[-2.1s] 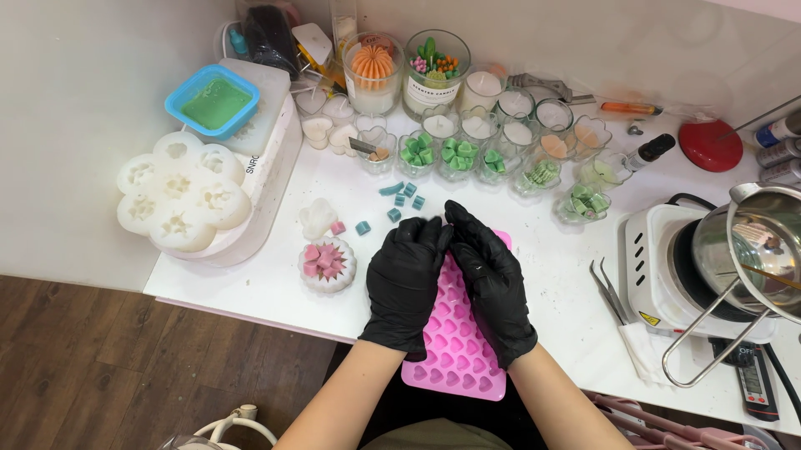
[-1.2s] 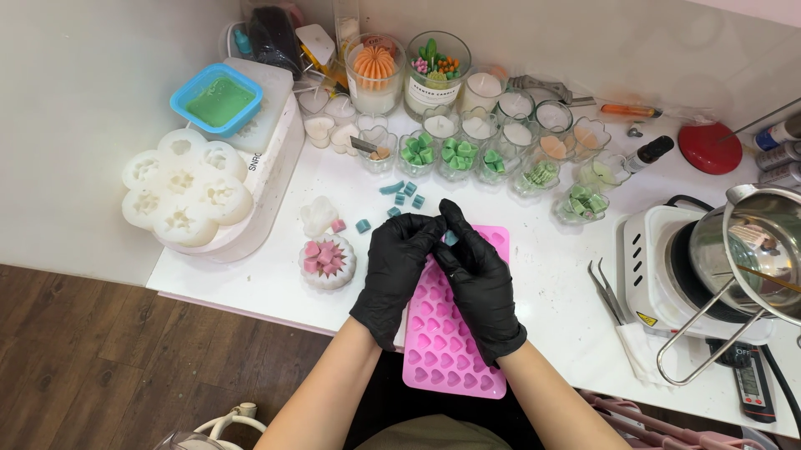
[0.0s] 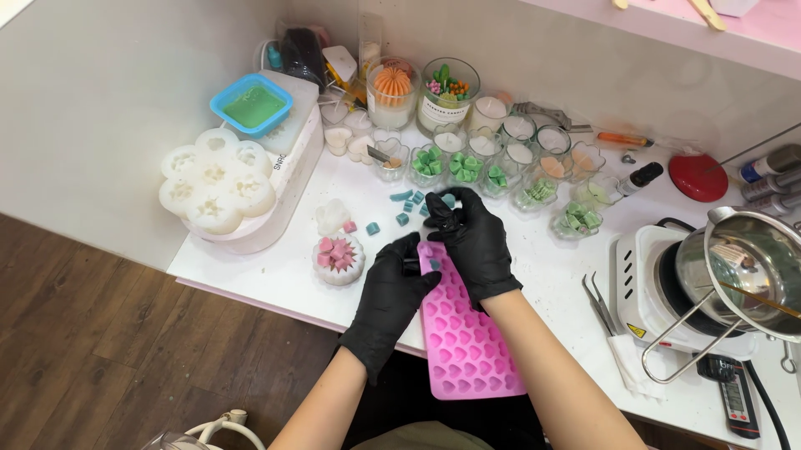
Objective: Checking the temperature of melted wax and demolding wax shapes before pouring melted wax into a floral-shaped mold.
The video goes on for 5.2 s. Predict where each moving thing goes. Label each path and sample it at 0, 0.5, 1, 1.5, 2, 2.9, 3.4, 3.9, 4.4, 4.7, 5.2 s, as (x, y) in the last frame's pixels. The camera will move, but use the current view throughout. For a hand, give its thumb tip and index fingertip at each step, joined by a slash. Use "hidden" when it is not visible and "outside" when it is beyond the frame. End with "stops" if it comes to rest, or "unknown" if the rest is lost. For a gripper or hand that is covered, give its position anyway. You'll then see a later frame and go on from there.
pink heart silicone mold: (466, 320) (470, 318) (472, 322) (473, 324) (479, 324) (462, 314) (454, 319) (462, 314) (491, 305) (504, 300) (519, 305)
teal wax heart: (448, 201) (401, 181) stops
teal wax heart: (434, 265) (449, 258) (466, 250) (473, 251) (465, 222) (416, 193) stops
left hand: (437, 273)/(419, 235) (444, 260)/(431, 261) (444, 262)/(440, 260) (448, 264)/(447, 262) (445, 272)/(432, 252) (423, 253)/(414, 250) (416, 258)/(410, 248) (425, 249)/(421, 238) (485, 228)/(481, 221) (490, 225)/(487, 220) (483, 301)/(469, 277)
right hand: (432, 208)/(443, 195) (456, 265)/(467, 221) (455, 265)/(457, 231) (455, 263)/(456, 234) (459, 232)/(456, 214) (454, 293)/(423, 268) (445, 296)/(423, 270) (447, 289)/(435, 263) (558, 343)/(561, 313) (561, 351)/(568, 322) (545, 336)/(563, 304)

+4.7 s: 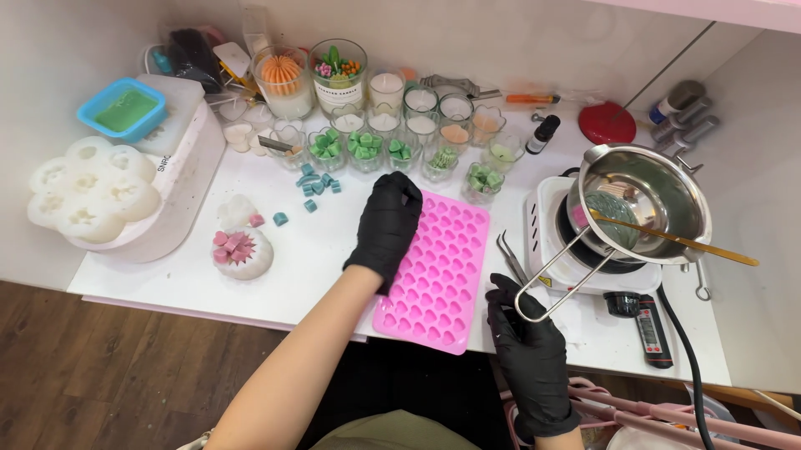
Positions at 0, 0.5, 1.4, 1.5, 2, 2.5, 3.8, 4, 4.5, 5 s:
round white mold with pink wax pieces: (242, 252) (242, 252) (255, 249) (256, 251) (315, 218) (393, 186) (393, 197) stops
small pink wax piece: (257, 220) (257, 220) (257, 220) (257, 220) (257, 220) (257, 220) hidden hidden hidden (381, 179)
left hand: (415, 200)/(412, 195) (410, 276)/(396, 254) (286, 261)/(219, 220) (285, 260)/(221, 221) (345, 237)/(289, 183) (414, 208)/(389, 167) (256, 223)/(249, 207) (257, 214)/(253, 201) (259, 215)/(258, 201) (396, 186)/(396, 160)
right hand: (493, 312)/(498, 283) (477, 300)/(492, 266) (515, 317)/(509, 292) (508, 314)/(502, 291) (463, 311)/(468, 290) (503, 333)/(493, 311) (497, 329)/(491, 308) (496, 325)/(490, 304) (491, 324)/(489, 298) (495, 325)/(497, 302)

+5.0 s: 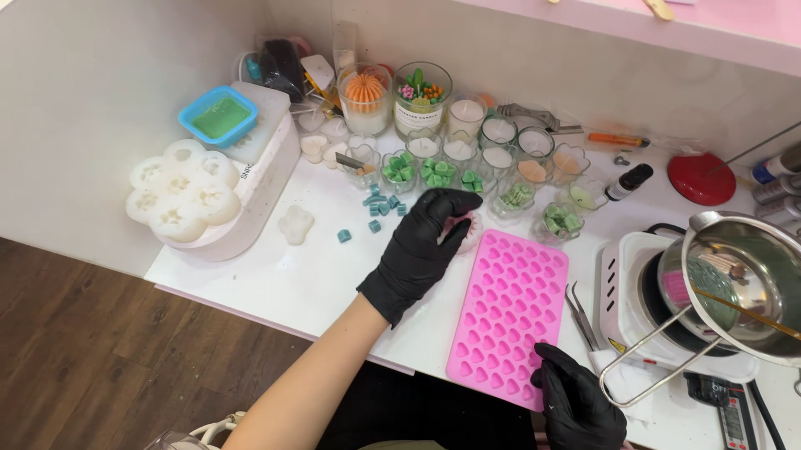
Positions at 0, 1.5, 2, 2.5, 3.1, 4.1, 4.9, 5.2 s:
white flower-shaped silicone mold: (183, 190) (178, 211) (190, 242) (431, 328) (414, 301) (417, 320) stops
steel melting pot: (738, 281) (738, 281) (738, 281) (738, 281) (738, 281) (738, 281) (738, 281) (713, 298)
long gold spoon: (755, 316) (755, 316) (755, 316) (755, 316) (755, 316) outside outside outside
left hand: (465, 226)/(471, 201) (221, 242)/(180, 249) (241, 277)/(197, 293) (433, 383)/(400, 364) (449, 361)/(462, 307) (423, 353)/(448, 304) (683, 368)/(711, 396) (685, 380)/(706, 407)

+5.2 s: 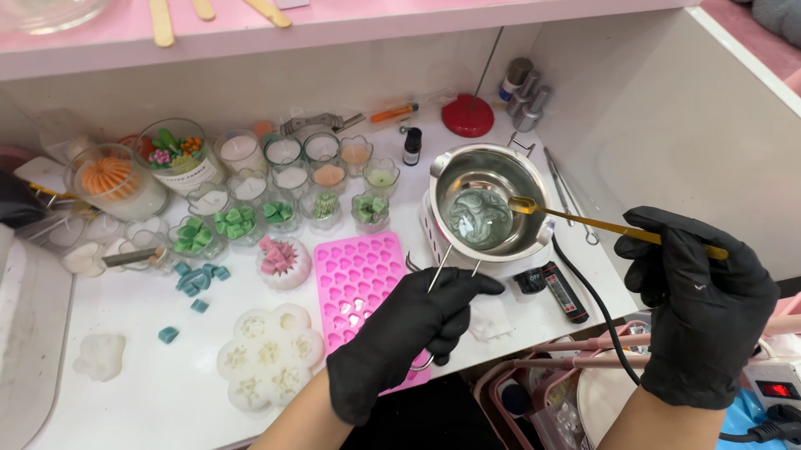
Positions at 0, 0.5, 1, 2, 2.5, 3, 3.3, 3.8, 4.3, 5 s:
steel melting pot: (488, 204) (328, 278) (220, 305) (223, 321) (222, 314) (227, 309) (221, 308) (220, 308) (221, 308) (205, 312)
long gold spoon: (613, 228) (416, 279) (337, 298) (336, 296) (338, 288) stops
left hand: (474, 285)/(499, 295) (310, 408)/(334, 394) outside/(232, 437) outside/(215, 434) outside/(211, 426) outside/(204, 424) outside/(198, 423) outside/(198, 422) outside/(201, 422) outside/(219, 429)
right hand: (663, 228)/(646, 220) (453, 314)/(441, 286) (347, 339)/(330, 309) (367, 314)/(351, 300) (373, 308)/(359, 294) stops

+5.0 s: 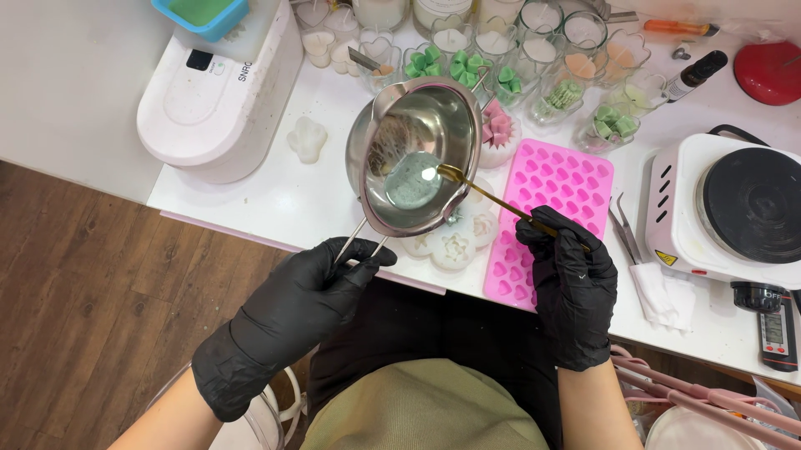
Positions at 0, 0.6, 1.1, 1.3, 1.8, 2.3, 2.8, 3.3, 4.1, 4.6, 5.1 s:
steel melting pot: (414, 155) (410, 156) (412, 157) (412, 156) (418, 159) (414, 158) (390, 138) (386, 147) (390, 151) stops
left hand: (369, 273)/(392, 262) (366, 272)/(388, 262) (366, 273)/(389, 264) (367, 274)/(389, 264) (373, 275)/(396, 266) (370, 276)/(393, 265) (350, 260)/(372, 249) (344, 265)/(361, 249) (350, 263)/(356, 241) (349, 260)/(358, 237) (353, 259)/(357, 233)
right hand: (567, 239)/(554, 218) (556, 244)/(545, 221) (554, 244)/(542, 221) (554, 245)/(542, 222) (551, 247)/(542, 225) (559, 247)/(547, 224) (579, 235)/(551, 215) (568, 236)/(543, 215) stops

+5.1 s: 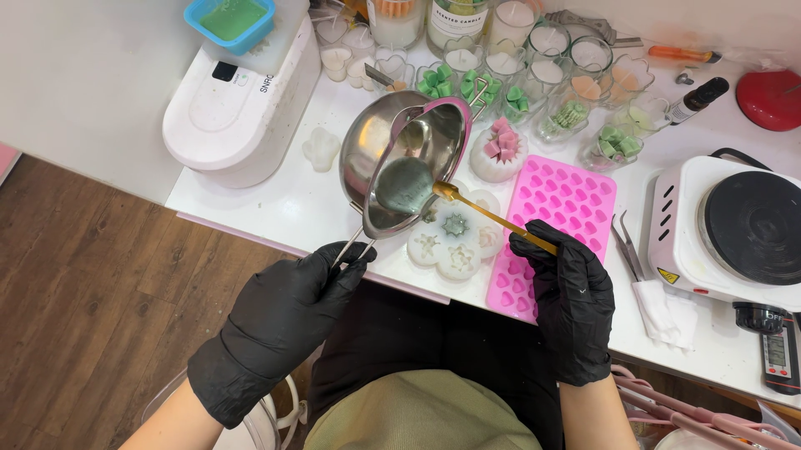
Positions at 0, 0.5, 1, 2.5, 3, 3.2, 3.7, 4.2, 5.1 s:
right hand: (568, 253)/(547, 233) (570, 251)/(548, 231) (569, 251)/(548, 230) (532, 255)/(522, 230) stops

